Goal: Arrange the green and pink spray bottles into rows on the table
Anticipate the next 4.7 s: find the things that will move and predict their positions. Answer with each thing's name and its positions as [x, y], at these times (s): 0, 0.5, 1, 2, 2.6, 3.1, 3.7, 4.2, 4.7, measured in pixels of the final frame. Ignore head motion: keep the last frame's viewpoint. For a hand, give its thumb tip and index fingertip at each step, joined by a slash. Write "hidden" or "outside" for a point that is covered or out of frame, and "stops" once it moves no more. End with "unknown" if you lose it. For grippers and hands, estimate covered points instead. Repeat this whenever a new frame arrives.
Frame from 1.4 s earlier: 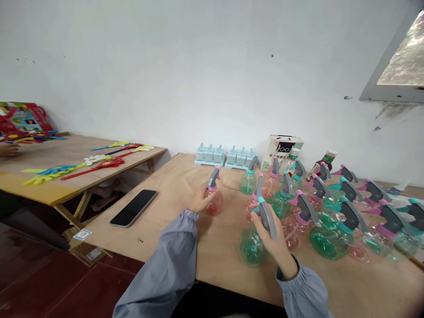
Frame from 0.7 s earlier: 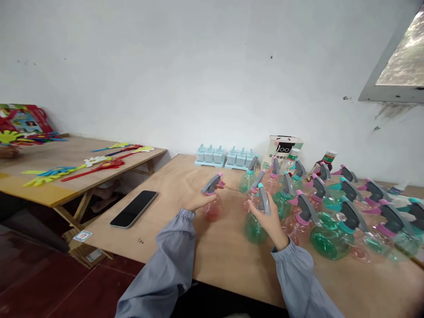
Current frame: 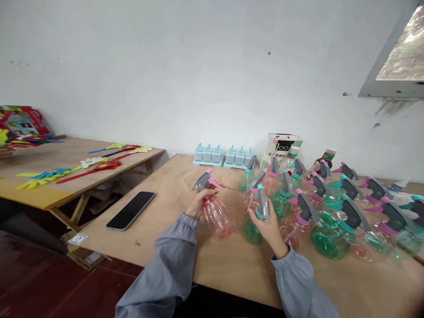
pink spray bottle: [215, 208] [215, 211] [214, 210] [196, 196] [193, 179] [190, 162] stops
green spray bottle: [254, 222] [254, 221] [255, 221] [258, 222] [258, 219] [251, 221] [227, 218] [228, 222] [227, 222]
left hand: [214, 190]/[216, 187] [216, 193]/[215, 190] [215, 192]/[215, 189] [201, 196]/[194, 187] unknown
right hand: [249, 209]/[256, 196] [250, 208]/[256, 196] [251, 208]/[256, 196] [250, 222]/[261, 208] [248, 230]/[264, 211] [243, 234]/[257, 211] [253, 223]/[253, 213] [253, 222]/[253, 215] [254, 216]/[264, 206]

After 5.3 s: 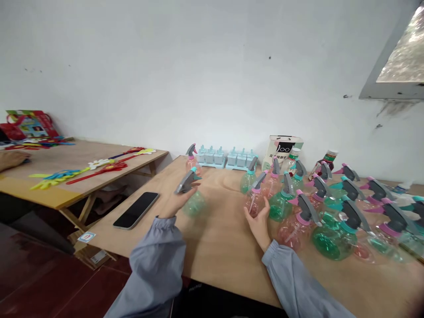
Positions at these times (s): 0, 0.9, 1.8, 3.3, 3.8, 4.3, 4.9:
green spray bottle: [192, 197] [179, 186] [183, 174] stops
pink spray bottle: [255, 199] [251, 200] [233, 209] [224, 219] [222, 217] [177, 197] [173, 191]
green spray bottle: [248, 178] [248, 178] [248, 178] [244, 200] [245, 204] [246, 206] [246, 208]
left hand: [199, 186]/[198, 176] [188, 190]/[170, 179] [223, 214]/[220, 184] [227, 196]/[226, 192] [220, 188]/[219, 191] [187, 180]/[182, 171] unknown
right hand: [246, 207]/[264, 196] [240, 209]/[257, 198] [223, 227]/[237, 206] [241, 208]/[255, 196] [241, 215]/[254, 201] [241, 218]/[256, 203] [240, 219]/[253, 204]

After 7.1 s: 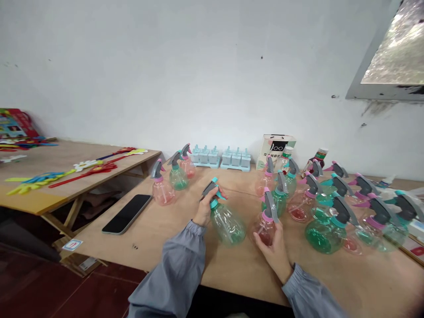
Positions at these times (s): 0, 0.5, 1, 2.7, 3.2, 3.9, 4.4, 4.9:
green spray bottle: [227, 218] [216, 215] hidden [145, 205] stops
pink spray bottle: [266, 224] [266, 225] [264, 225] [235, 210] [237, 220] [237, 216] [234, 213] [215, 196]

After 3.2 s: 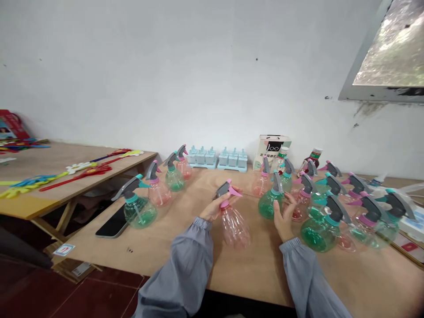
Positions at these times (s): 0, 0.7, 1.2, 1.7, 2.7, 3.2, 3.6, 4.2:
pink spray bottle: [233, 220] [233, 216] [230, 213] [212, 197] [206, 177] [203, 165] stops
green spray bottle: [270, 200] [271, 200] [272, 201] [272, 202] [253, 207] [231, 210] [233, 222] [235, 224]
left hand: [231, 189]/[232, 192] [229, 187]/[229, 191] [230, 188]/[229, 193] [222, 197]/[213, 187] unknown
right hand: [275, 202]/[285, 194] [270, 201]/[283, 193] [267, 201]/[280, 193] [266, 202]/[279, 194] [250, 210]/[256, 199] [256, 201]/[261, 190] [263, 190]/[273, 184] [257, 189]/[272, 183]

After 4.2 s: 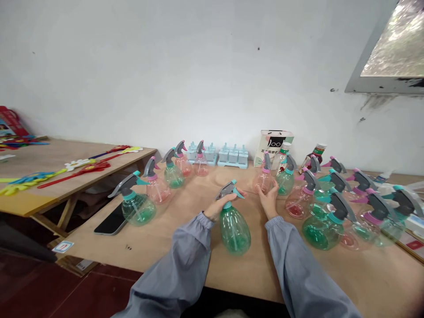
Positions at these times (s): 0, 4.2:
green spray bottle: [234, 224] [194, 171]
pink spray bottle: [264, 178] [230, 212]
green spray bottle: [324, 226] [263, 196]
left hand: [238, 192]/[240, 195] [226, 189]/[228, 189]
right hand: [258, 185]/[274, 179] [258, 200]/[270, 190]

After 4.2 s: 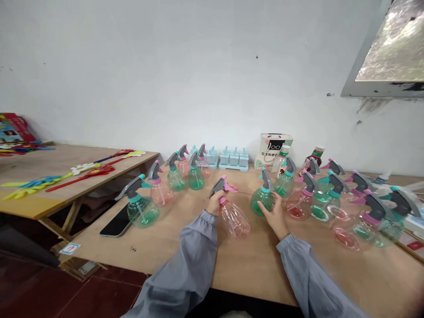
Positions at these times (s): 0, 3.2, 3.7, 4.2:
pink spray bottle: [232, 214] [190, 187] stops
green spray bottle: [263, 198] [235, 217] [237, 228] [239, 228]
pink spray bottle: [301, 201] [294, 200] [280, 202] [279, 201]
left hand: [227, 191]/[229, 191] [239, 197]/[238, 186] [239, 196]/[238, 193] [238, 197]/[240, 194]
right hand: [259, 202]/[270, 191] [286, 197]/[301, 192] [275, 201]/[287, 194] [274, 201]/[286, 193]

